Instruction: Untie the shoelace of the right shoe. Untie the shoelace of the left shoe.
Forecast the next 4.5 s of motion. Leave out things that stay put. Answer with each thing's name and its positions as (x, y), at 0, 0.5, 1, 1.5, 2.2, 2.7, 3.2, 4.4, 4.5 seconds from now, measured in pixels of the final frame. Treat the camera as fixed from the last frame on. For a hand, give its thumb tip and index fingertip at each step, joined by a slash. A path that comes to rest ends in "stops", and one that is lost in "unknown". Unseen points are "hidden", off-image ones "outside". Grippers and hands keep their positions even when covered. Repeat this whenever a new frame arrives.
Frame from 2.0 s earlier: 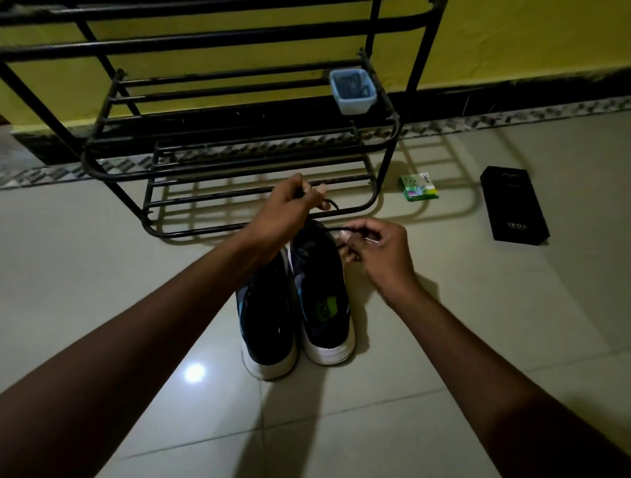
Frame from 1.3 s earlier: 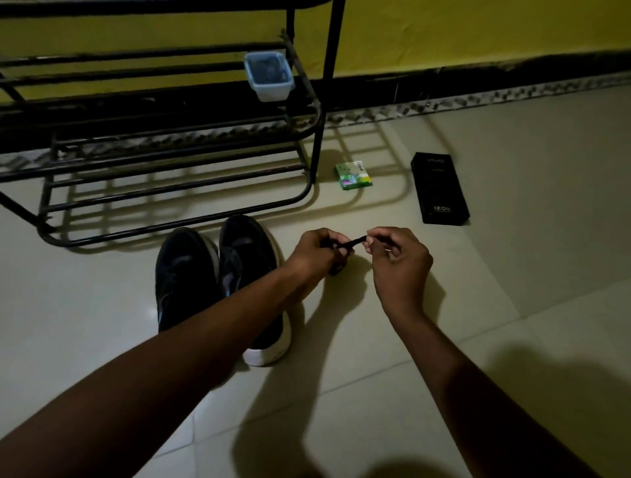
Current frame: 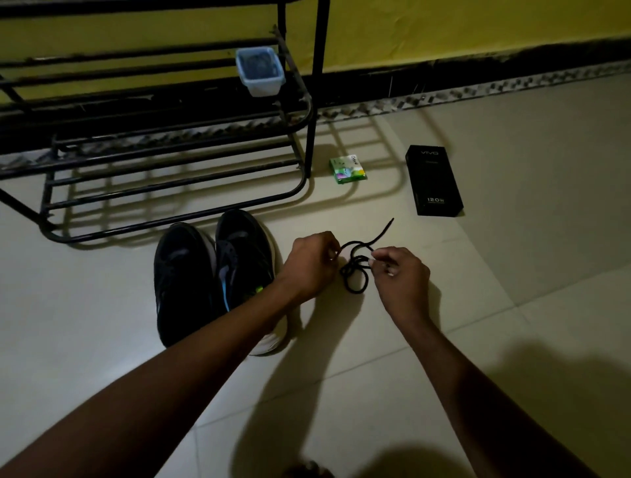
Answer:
black shoelace: (183, 274) (183, 281) (183, 289) (173, 286) (169, 284) (164, 281) (166, 273) (172, 279) (165, 277)
left hand: (331, 259)/(335, 250) (212, 283)/(216, 270) (170, 301)/(168, 279) (156, 298)/(168, 283) (157, 293)/(161, 285) (146, 292)/(153, 279) (154, 256)/(158, 259) (154, 269)/(152, 274) (148, 257)/(143, 266)
right hand: (374, 263)/(373, 255) (258, 270)/(253, 264) (188, 301)/(193, 275) (199, 314)/(198, 278) (199, 316)/(200, 285) (202, 317)/(200, 282) (200, 318)/(199, 279) (203, 322)/(205, 286) (204, 319)/(206, 285)

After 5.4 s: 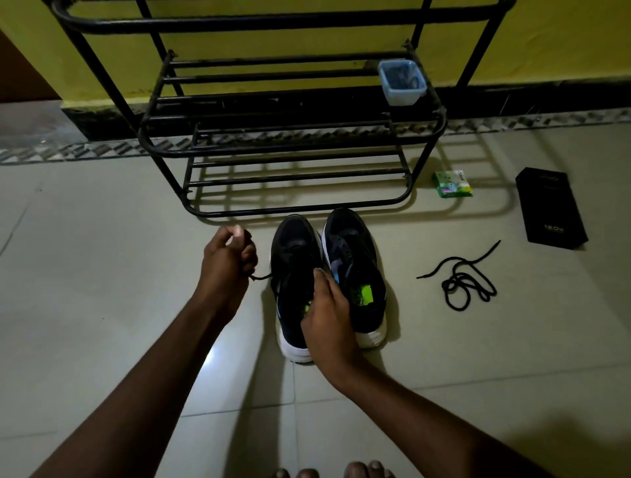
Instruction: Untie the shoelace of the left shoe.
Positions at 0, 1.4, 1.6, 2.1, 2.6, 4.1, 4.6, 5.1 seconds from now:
black shoelace: (262, 276) (304, 260) (318, 242) (322, 254) (326, 250) (265, 269) (273, 264) (271, 264)
left hand: (244, 233)/(247, 243) (289, 299)/(281, 262) (291, 298)/(280, 261) (292, 297)/(281, 262) (297, 289)/(284, 258) (256, 222)/(257, 235) (291, 242)/(284, 249) (276, 263)/(281, 257)
right hand: (316, 305)/(320, 266) (314, 250)/(324, 262) (330, 217)/(329, 235) (335, 238)/(351, 252) (346, 238)/(360, 238) (313, 298)/(315, 266) (319, 323)/(318, 282) (316, 334)/(315, 288)

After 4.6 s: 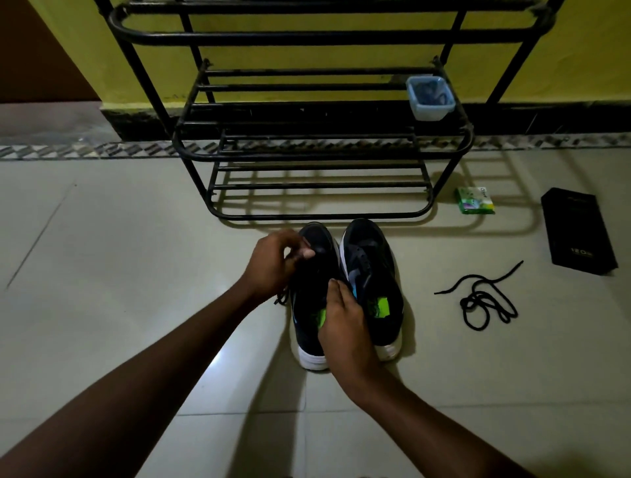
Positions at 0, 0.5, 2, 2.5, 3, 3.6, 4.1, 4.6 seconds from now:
black shoelace: (292, 270) (290, 270) (305, 271) (315, 260) (322, 255) (329, 263) (335, 259) (324, 263)
left hand: (311, 250)/(304, 256) (295, 269)/(300, 264) (295, 301)/(302, 253) (309, 303)/(301, 252) (309, 301)/(301, 252) (309, 301)/(301, 253) (309, 302)/(301, 253) (322, 273)/(318, 258)
right hand: (334, 333)/(335, 291) (330, 343)/(332, 297) (320, 292)/(322, 259) (329, 256)/(326, 247) (324, 240)/(328, 255) (337, 268)/(343, 265) (341, 240)/(352, 245) (336, 281)/(337, 258)

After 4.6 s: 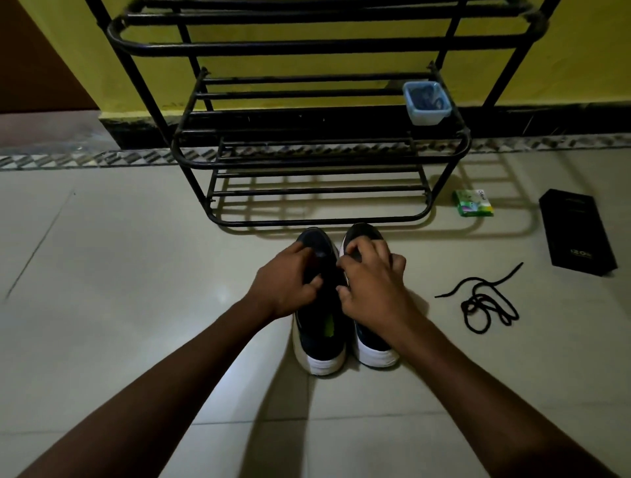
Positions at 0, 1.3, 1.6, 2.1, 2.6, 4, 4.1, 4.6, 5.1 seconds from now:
black shoelace: (323, 268) (299, 270) (298, 267) (307, 272) (291, 256) (289, 277) (305, 270) (315, 257) (314, 260)
left hand: (322, 278)/(317, 263) (302, 261)/(308, 262) (315, 259)/(306, 261) (328, 271)/(316, 258) (294, 226)/(295, 237) (294, 307)/(304, 242) (307, 322)/(307, 247) (311, 323)/(309, 250) (312, 323)/(310, 252)
right hand: (336, 286)/(337, 263) (339, 326)/(343, 311) (341, 327)/(344, 313) (340, 330)/(344, 314) (340, 337)/(343, 318) (320, 298)/(325, 267) (317, 287)/(320, 260) (331, 260)/(325, 258) (316, 251)/(320, 261)

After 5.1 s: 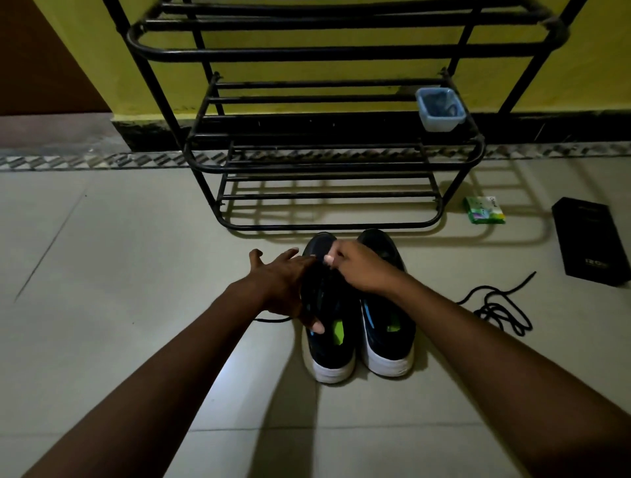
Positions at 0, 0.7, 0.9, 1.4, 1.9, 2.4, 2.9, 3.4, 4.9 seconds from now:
black shoelace: (325, 266) (336, 274) (338, 269) (336, 265) (352, 268) (362, 269) (358, 271) (331, 270) (312, 267)
left hand: (322, 330)/(320, 257) (324, 330)/(320, 260) (326, 329)/(321, 259) (327, 330)/(322, 258) (326, 330)/(320, 259) (326, 330)/(321, 258) (331, 314)/(323, 263) (328, 275)/(329, 254) (317, 262)/(306, 265)
right hand: (327, 257)/(330, 267) (339, 273)/(345, 275) (341, 266)/(348, 271) (340, 268)/(345, 268) (359, 265)/(386, 271) (389, 256)/(407, 264) (368, 267)/(384, 250) (353, 295)/(357, 278) (337, 346)/(346, 304)

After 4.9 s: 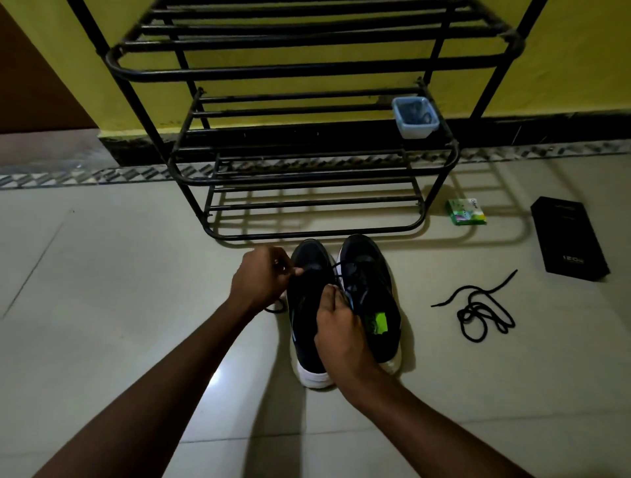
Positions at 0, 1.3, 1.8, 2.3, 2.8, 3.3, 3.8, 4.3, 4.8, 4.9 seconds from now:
black shoelace: (298, 274) (284, 271) (281, 272) (307, 269) (310, 268) (313, 274) (330, 260) (334, 246) (337, 257) (344, 252)
left hand: (302, 269)/(291, 272) (287, 240)/(295, 256) (282, 302)/(281, 268) (311, 329)/(305, 255) stops
right hand: (325, 351)/(333, 309) (326, 356)/(332, 314) (319, 310)/(327, 270) (315, 276)/(312, 268) (313, 263)/(316, 266) (311, 275)/(323, 278) (334, 223)/(331, 235) (346, 226)/(336, 235) (346, 241)/(359, 250) (366, 234)/(376, 243)

